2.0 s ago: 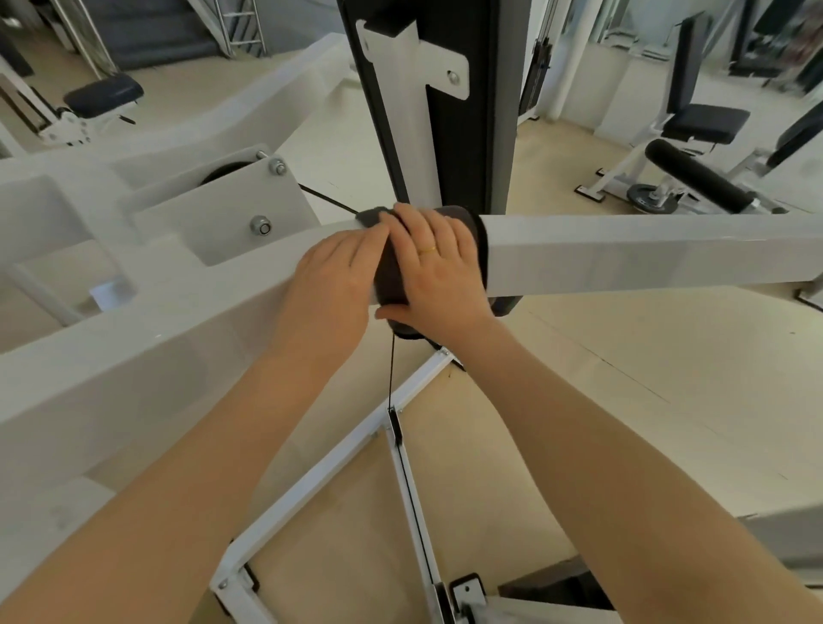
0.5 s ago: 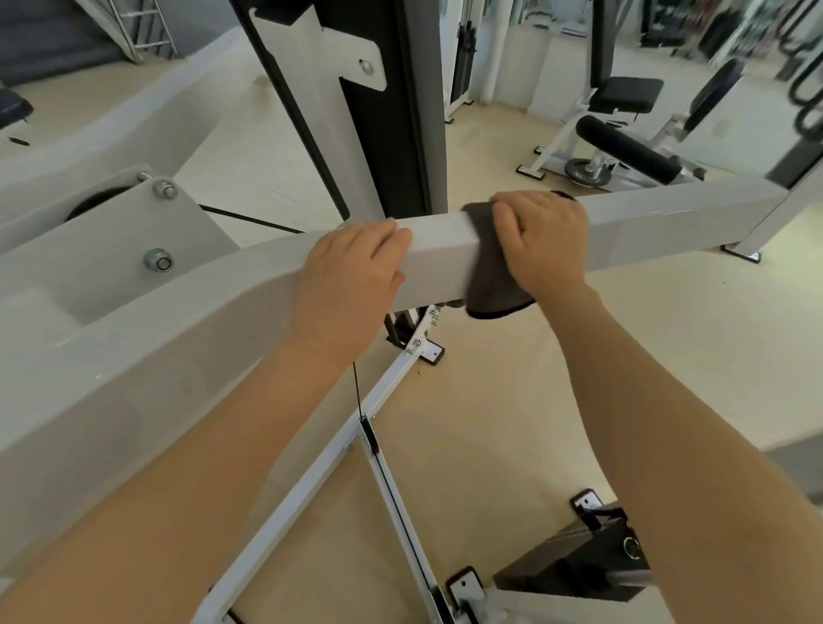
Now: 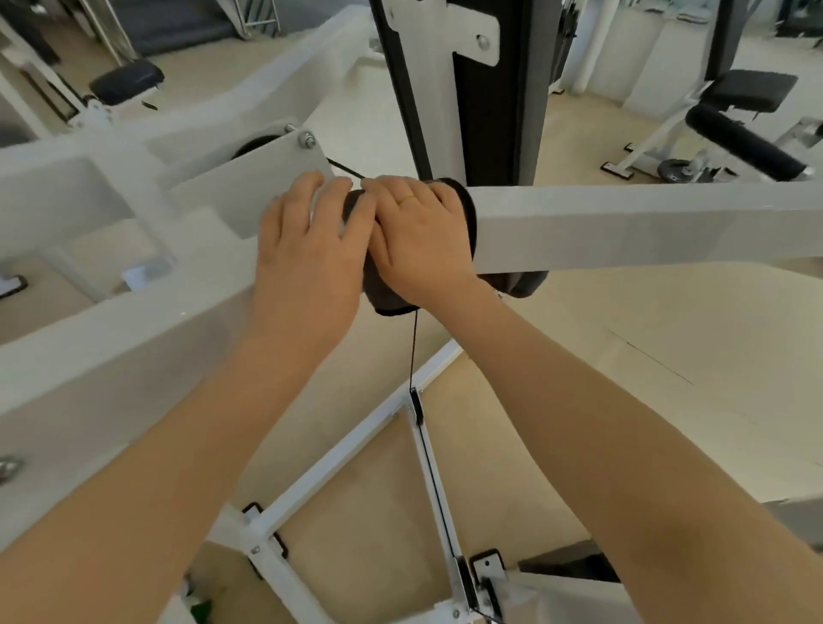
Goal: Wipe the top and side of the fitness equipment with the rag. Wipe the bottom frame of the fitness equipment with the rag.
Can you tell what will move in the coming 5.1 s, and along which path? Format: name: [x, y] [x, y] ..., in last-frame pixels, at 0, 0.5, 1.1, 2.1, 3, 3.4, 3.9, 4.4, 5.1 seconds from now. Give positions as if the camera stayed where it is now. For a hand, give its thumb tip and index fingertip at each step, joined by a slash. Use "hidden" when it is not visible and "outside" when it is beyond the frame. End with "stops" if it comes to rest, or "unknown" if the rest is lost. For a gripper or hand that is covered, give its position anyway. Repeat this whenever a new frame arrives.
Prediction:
dark grey rag with black trim: [409, 244] [535, 240] [430, 241] outside hidden outside outside outside outside
left hand: [333, 245]/[343, 199] [307, 278]/[318, 229] [313, 297]/[329, 257] outside unknown
right hand: [364, 207]/[370, 184] [495, 249]/[527, 186] [390, 260]/[397, 196] outside outside outside outside outside outside

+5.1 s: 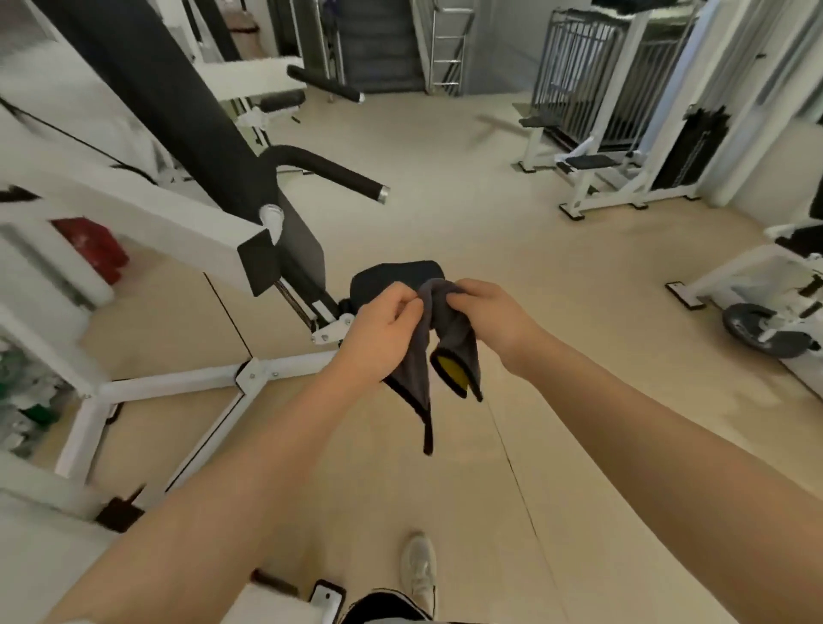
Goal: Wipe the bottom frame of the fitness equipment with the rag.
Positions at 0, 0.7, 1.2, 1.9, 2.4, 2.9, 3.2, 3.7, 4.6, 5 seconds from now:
dark grey rag with black trim: [433, 337] [149, 185] [103, 187] [44, 180] [68, 190] [128, 227] [156, 236] [164, 243] [279, 255] [280, 243]
left hand: [418, 296]/[423, 310] [89, 149]/[104, 164] [87, 185]/[78, 179] [12, 200]/[19, 186] [12, 157]/[20, 142] [50, 153]/[59, 148] [70, 166]/[65, 154] [62, 174]/[79, 169] [217, 240]/[209, 226] [177, 237]/[201, 236]
right hand: [448, 296]/[433, 307] [161, 139]/[149, 147] [92, 189]/[81, 175] [42, 173]/[11, 140] [66, 197]/[32, 146] [75, 198]/[108, 185] [113, 220]/[112, 161] [132, 233]/[111, 167] [290, 275]/[242, 220] [261, 237]/[216, 213]

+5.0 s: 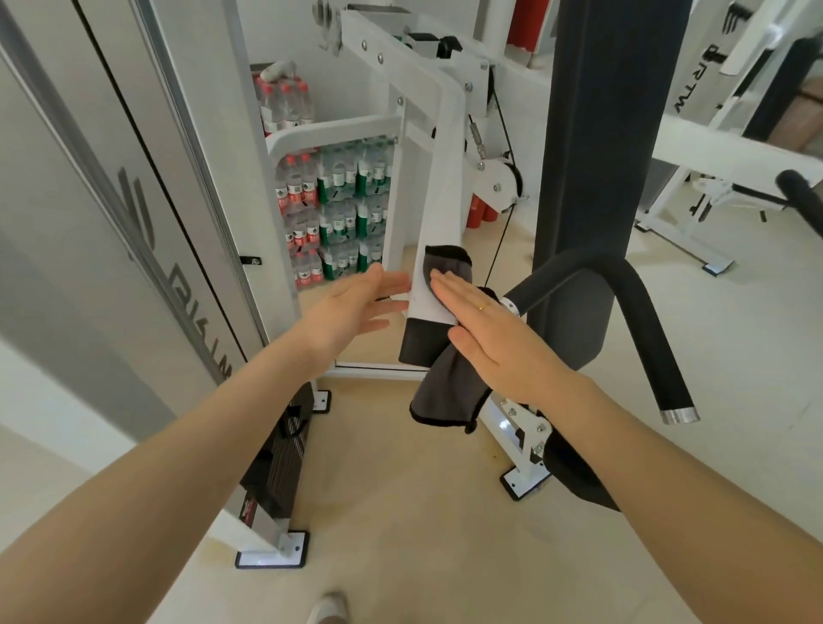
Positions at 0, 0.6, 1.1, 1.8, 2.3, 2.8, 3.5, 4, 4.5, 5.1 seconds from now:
dark grey rag with black trim: [455, 345] [427, 280] [420, 225] [449, 182] [442, 160] [441, 158] [436, 155] [432, 210] [442, 175] [437, 193]
left hand: [378, 263]/[412, 274] [347, 229]/[355, 233] [343, 270]/[355, 265] [419, 238]/[431, 237] [444, 232]/[433, 200] [435, 188]/[433, 182] [435, 190]/[413, 181] [379, 206]/[401, 182] [424, 212]/[434, 207] [423, 230]/[399, 204]
right hand: [444, 323]/[434, 269] [400, 265]/[382, 243] [396, 235]/[405, 259] [422, 197]/[410, 208] [429, 168]/[415, 181] [431, 154]/[418, 166] [433, 160]/[416, 163] [417, 201]/[401, 207] [427, 176]/[444, 149] [430, 200]/[432, 174]

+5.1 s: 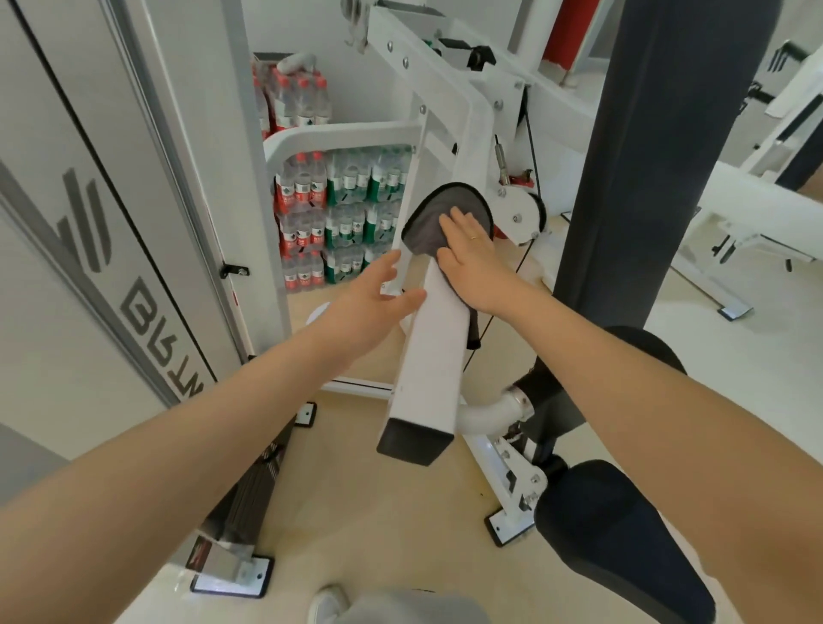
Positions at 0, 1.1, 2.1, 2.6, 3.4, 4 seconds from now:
dark grey rag with black trim: [449, 234] [497, 421] outside outside outside outside
left hand: [425, 285]/[401, 246] [448, 549]/[433, 479] outside outside outside outside
right hand: [439, 243]/[445, 210] [516, 443]/[494, 419] outside outside outside outside

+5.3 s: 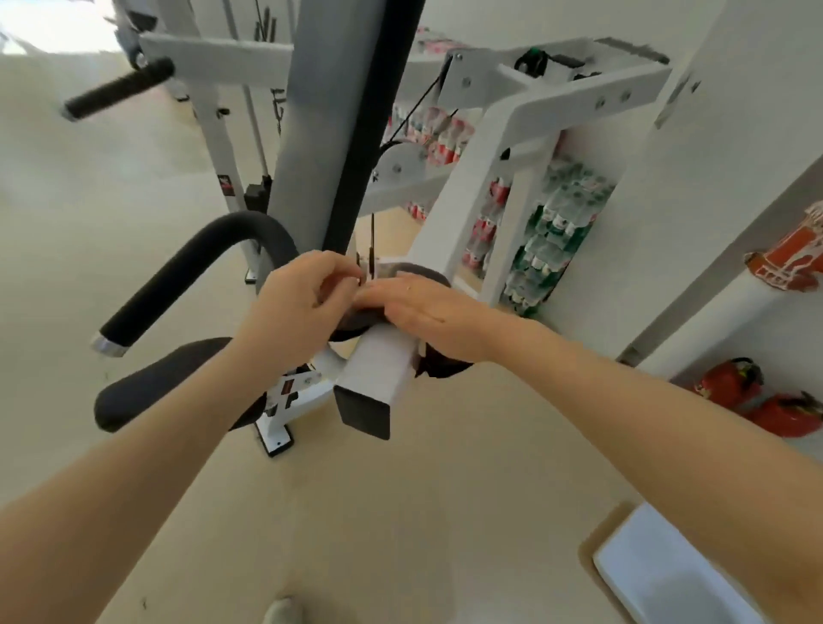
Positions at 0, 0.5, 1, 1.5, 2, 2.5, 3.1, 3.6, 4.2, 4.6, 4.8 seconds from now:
dark grey rag with black trim: [409, 309] [417, 354] [419, 330] [423, 312] [407, 348] [397, 302] [425, 272] [416, 307] [459, 232] [449, 242] [463, 216]
left hand: [350, 274]/[362, 268] [370, 359]/[348, 341] [380, 304]/[377, 294] [393, 285]/[413, 252] [369, 316]/[379, 286] [345, 292]/[357, 278] [396, 371]/[372, 345] [408, 356]/[367, 358] [439, 324]/[401, 286] [439, 295]/[416, 258] [441, 282]/[425, 244]
right hand: [379, 304]/[349, 299] [388, 314]/[348, 298] [446, 282]/[446, 280] [436, 257]/[414, 262] [449, 327]/[446, 328] [369, 299]/[360, 306] [415, 264]/[384, 258] [386, 317]/[358, 314] [443, 215]/[419, 220] [448, 238]/[421, 232] [463, 201]/[441, 198]

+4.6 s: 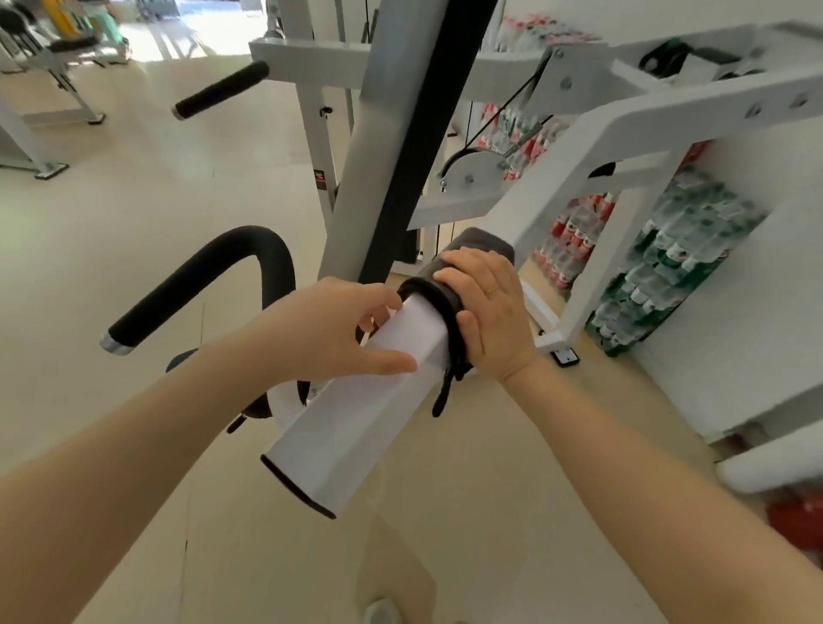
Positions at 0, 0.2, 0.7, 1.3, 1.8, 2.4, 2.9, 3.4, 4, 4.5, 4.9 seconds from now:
dark grey rag with black trim: [460, 289] [495, 255] [478, 282] [519, 236] [556, 184] [568, 172] [562, 181] [611, 131] [594, 139] [576, 165] [558, 188]
left hand: [421, 360]/[416, 303] [431, 342]/[431, 287] [458, 301]/[431, 265] [492, 273]/[448, 259] [525, 242]/[480, 205] [544, 220]/[501, 187] [559, 199]/[521, 187] [575, 174]/[548, 165] [567, 165]/[546, 122] [528, 187]/[526, 171] [513, 180]/[525, 173]
right hand: [451, 288]/[435, 269] [491, 238]/[475, 229] [450, 266]/[435, 260] [496, 217]/[478, 225] [546, 151]/[521, 165] [567, 140]/[541, 152] [557, 152]/[532, 162] [604, 101]/[582, 117] [588, 138]/[591, 109] [568, 155]/[592, 135] [538, 181]/[578, 165]

